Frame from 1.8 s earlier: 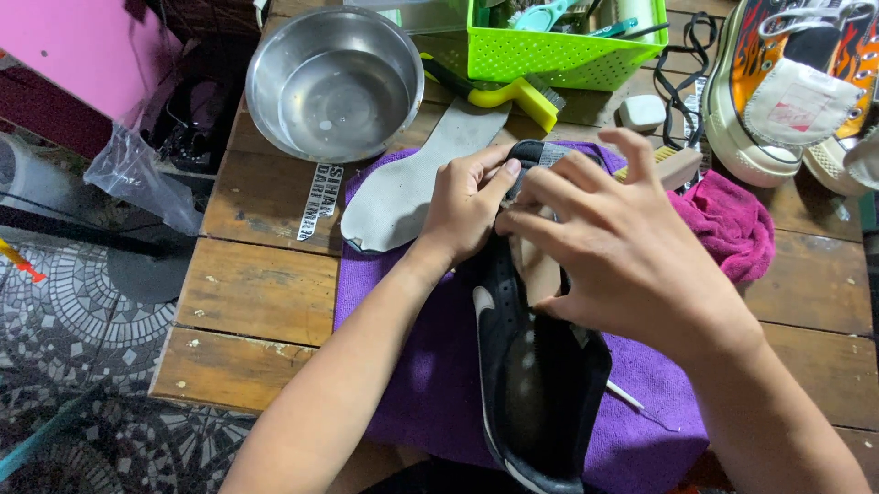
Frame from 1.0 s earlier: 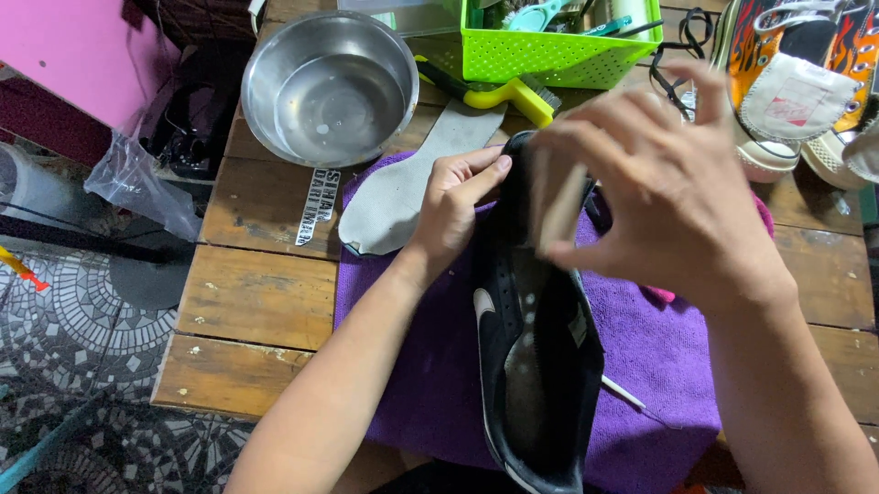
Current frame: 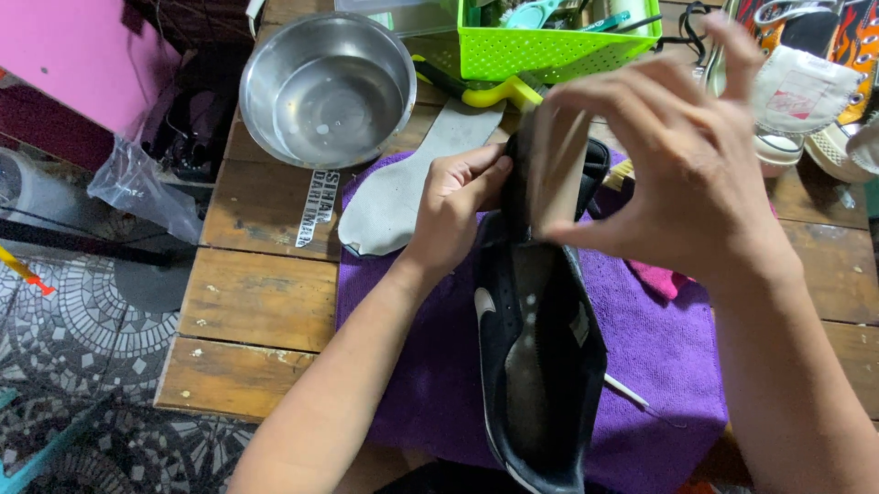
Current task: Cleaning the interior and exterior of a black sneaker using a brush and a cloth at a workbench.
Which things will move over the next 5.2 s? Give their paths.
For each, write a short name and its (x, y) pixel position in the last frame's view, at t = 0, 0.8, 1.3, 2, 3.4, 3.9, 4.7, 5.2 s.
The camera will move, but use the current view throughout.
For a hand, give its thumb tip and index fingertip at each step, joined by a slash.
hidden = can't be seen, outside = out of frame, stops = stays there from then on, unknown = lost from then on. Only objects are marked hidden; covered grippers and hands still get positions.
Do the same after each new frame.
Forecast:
black sneaker with white swoosh: (540, 329) (537, 326) (537, 325) (537, 326) (538, 324) (537, 339) (522, 348) (523, 351)
wooden brush with dark bristles: (556, 170) (558, 165) (567, 169) (573, 189) (573, 164) (522, 72) (471, 145) (462, 151)
left hand: (511, 163)/(482, 190) (509, 159)/(485, 188) (505, 153)/(489, 184) (502, 155)/(513, 130) (505, 155)/(514, 168) (539, 189)/(557, 154) (533, 245)/(572, 225) (520, 239)/(564, 219)
right hand: (521, 222)/(552, 104) (533, 209)/(565, 97) (564, 219)/(574, 107) (552, 259)/(572, 132) (544, 224)/(599, 98) (551, 147)/outside (506, 192)/(473, 103) (503, 196)/(497, 69)

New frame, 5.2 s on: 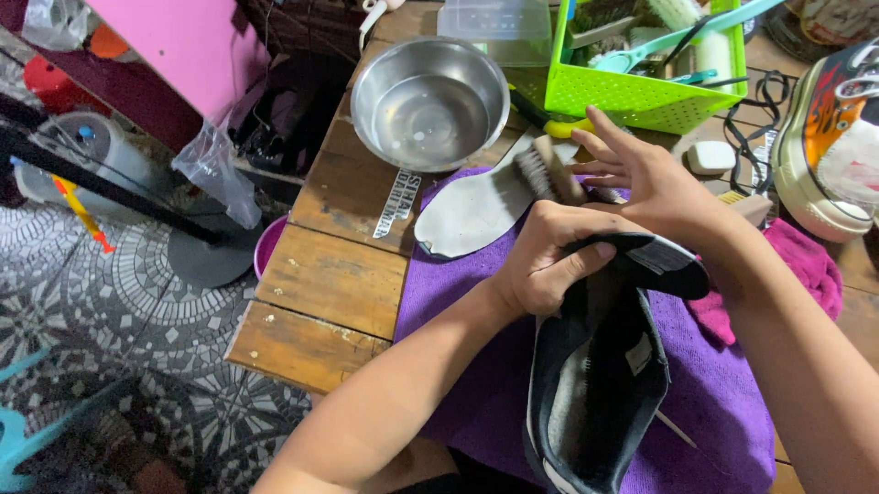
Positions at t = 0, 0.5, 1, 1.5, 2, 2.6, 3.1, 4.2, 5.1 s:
black sneaker with white swoosh: (599, 357) (609, 341) (601, 336) (596, 343) (601, 341) (591, 349) (589, 348) (599, 331) (610, 326)
magenta cloth: (797, 274) (797, 274) (843, 266) (649, 225) (629, 220) (621, 234) (609, 232) (691, 188) (668, 243)
left hand: (614, 251)/(652, 241) (613, 210)/(638, 200) (608, 181)/(554, 219) (599, 188)/(560, 218) (593, 184)/(558, 212) (595, 182)/(547, 213) (589, 184)/(545, 213) (600, 195)/(567, 225) (628, 216)/(601, 236)
right hand: (579, 218)/(591, 104) (838, 237)/(851, 215) (877, 284)/outside (668, 215)/(637, 197) (607, 282)/(618, 206) (621, 292)/(637, 305) (615, 277)/(619, 279) (628, 238)/(623, 222) (619, 231)/(625, 188)

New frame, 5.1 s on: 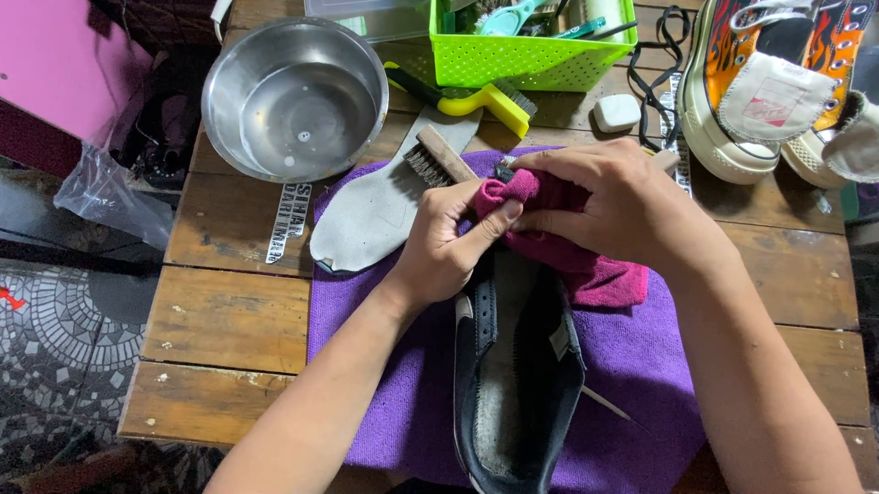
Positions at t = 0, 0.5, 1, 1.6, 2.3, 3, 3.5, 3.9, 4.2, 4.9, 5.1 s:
black sneaker with white swoosh: (516, 329) (518, 331) (512, 332) (514, 338) (525, 345) stops
magenta cloth: (556, 236) (547, 231) (587, 195) (510, 222) (568, 212) (524, 218) (567, 205) (563, 173) (516, 202) (619, 180) (559, 233)
left hand: (518, 206)/(497, 231) (506, 205)/(514, 220) (507, 188)/(463, 220) (454, 182)/(452, 242) (508, 213)/(461, 244) (463, 212)/(468, 251) (513, 216)/(463, 240) (497, 181)/(475, 218) (458, 214)/(504, 254) (524, 206)/(486, 233) (515, 190)/(478, 225)
right hand: (519, 219)/(519, 171) (518, 187)/(573, 204) (605, 122)/(595, 146) (472, 252)/(507, 189) (547, 124)/(570, 186) (479, 230)/(495, 182) (528, 134)/(520, 173) (546, 146)/(514, 158) (482, 216)/(502, 185) (764, 77)/(612, 86) (543, 247)/(513, 213)

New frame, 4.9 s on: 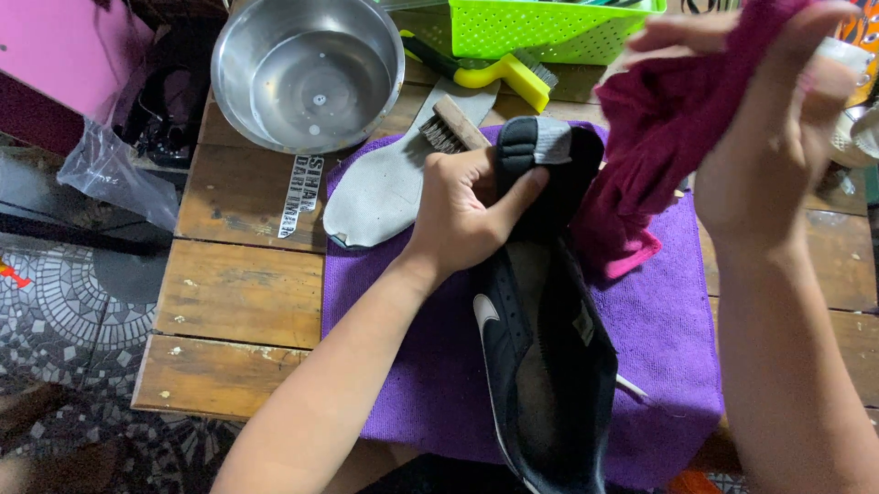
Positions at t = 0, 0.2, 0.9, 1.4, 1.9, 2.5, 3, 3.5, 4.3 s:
black sneaker with white swoosh: (541, 324) (541, 325) (536, 332) (564, 332) (542, 329) (560, 335) (561, 323) (562, 331) (559, 333)
magenta cloth: (652, 144) (590, 199) (516, 262) (559, 250) (518, 243) (602, 213) (623, 197) (565, 163) (517, 216)
left hand: (544, 177)/(504, 206) (534, 161)/(494, 198) (528, 161)/(486, 192) (533, 161)/(528, 186) (521, 153)/(504, 192) (526, 193)/(535, 201) (523, 167)/(487, 215) (504, 174)/(505, 210) (474, 177)/(555, 184)
right hand: (831, 19)/(645, 45) (576, 210)/(540, 178) (541, 234)/(482, 144) (586, 262)/(515, 188) (550, 213)/(519, 101) (518, 213)/(480, 189) (660, 146)/(617, 131) (598, 72)/(663, 44) (517, 171)/(555, 192)

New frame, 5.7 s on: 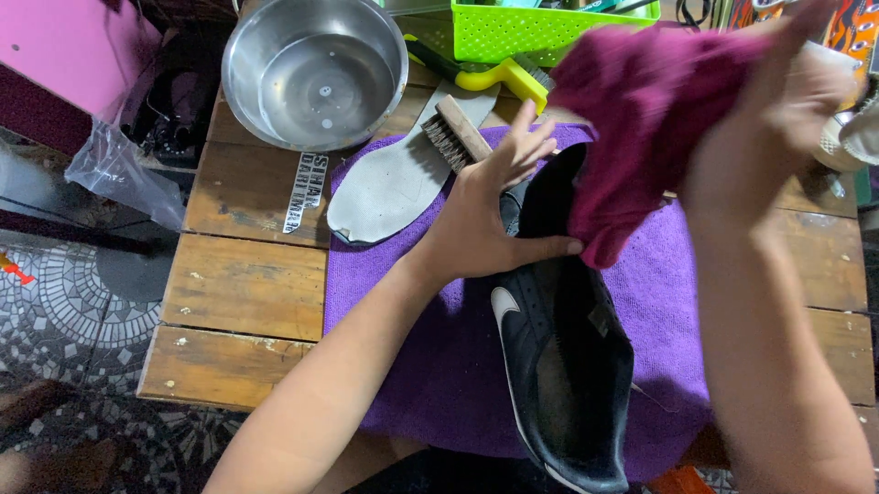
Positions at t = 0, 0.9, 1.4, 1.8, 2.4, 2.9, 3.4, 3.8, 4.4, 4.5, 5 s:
black sneaker with white swoosh: (559, 329) (565, 325) (573, 344) (587, 337) (568, 345) (556, 319) (563, 300) (592, 237) (599, 237) (592, 235) (589, 230)
magenta cloth: (639, 130) (747, 266) stops
wooden brush with yellow bristles: (658, 154) (658, 154) (658, 154) (658, 154) (658, 154) (668, 155) (717, 139) (723, 138) (759, 157) (653, 206) (568, 183)
left hand: (576, 250)/(549, 122) (592, 250)/(614, 233) (606, 325)/(638, 253) (547, 327)/(539, 214) (525, 310)/(505, 322) (522, 284)/(505, 249) (528, 247)/(520, 233) (547, 202)/(546, 194) (551, 230)/(543, 189) (545, 231)/(537, 182) (530, 233)/(539, 180)
right hand: (780, 82)/(802, 46) (664, 209)/(642, 193) (590, 350)/(595, 203) (602, 269)/(571, 245) (641, 318)/(574, 322) (645, 178)/(708, 126) (730, 157)/(711, 115) (771, 119)/(743, 122) (767, 201)/(763, 149) (662, 250)/(662, 203) (560, 219)/(565, 177)

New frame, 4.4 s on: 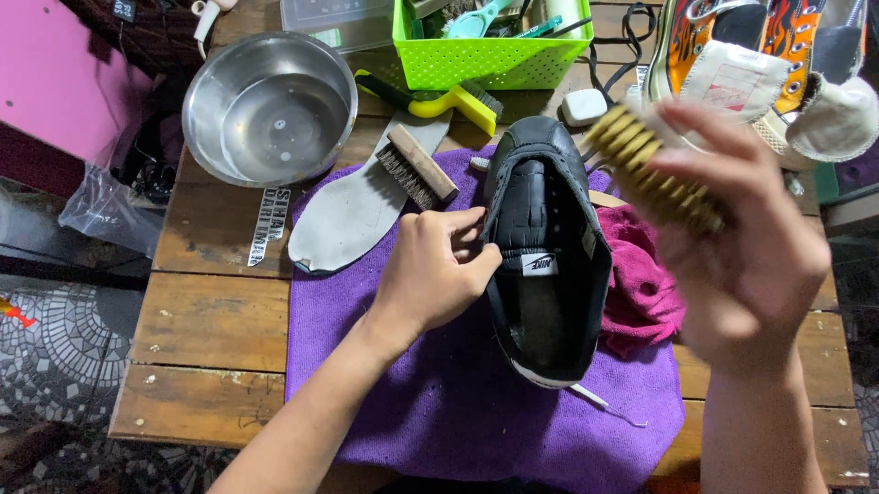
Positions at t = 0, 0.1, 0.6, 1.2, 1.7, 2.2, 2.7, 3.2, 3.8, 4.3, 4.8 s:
black sneaker with white swoosh: (544, 252) (538, 251) (533, 246) (524, 248) (531, 248) (537, 252) (540, 256) stops
wooden brush with yellow bristles: (655, 172) (570, 224) (508, 206) (506, 205) (511, 237) (524, 234) (540, 202) (541, 221) (565, 268) (539, 277) (559, 159)
left hand: (495, 249)/(490, 208) (489, 250)/(484, 202) (476, 253)/(483, 200) (483, 257)/(488, 207) (496, 262)/(484, 204) (498, 266)/(488, 207) (510, 273)/(497, 207) (489, 243)/(491, 210) (483, 262)/(490, 217) (490, 261)/(486, 212) (494, 259)/(488, 222)
right hand: (663, 214)/(657, 164) (578, 265)/(573, 220) (497, 238)/(497, 198) (497, 241)/(502, 224) (505, 257)/(503, 250) (510, 240)/(517, 246) (526, 227)/(523, 212) (539, 257)/(527, 226) (566, 293)/(559, 261) (546, 295)/(580, 304) (559, 162)/(570, 139)

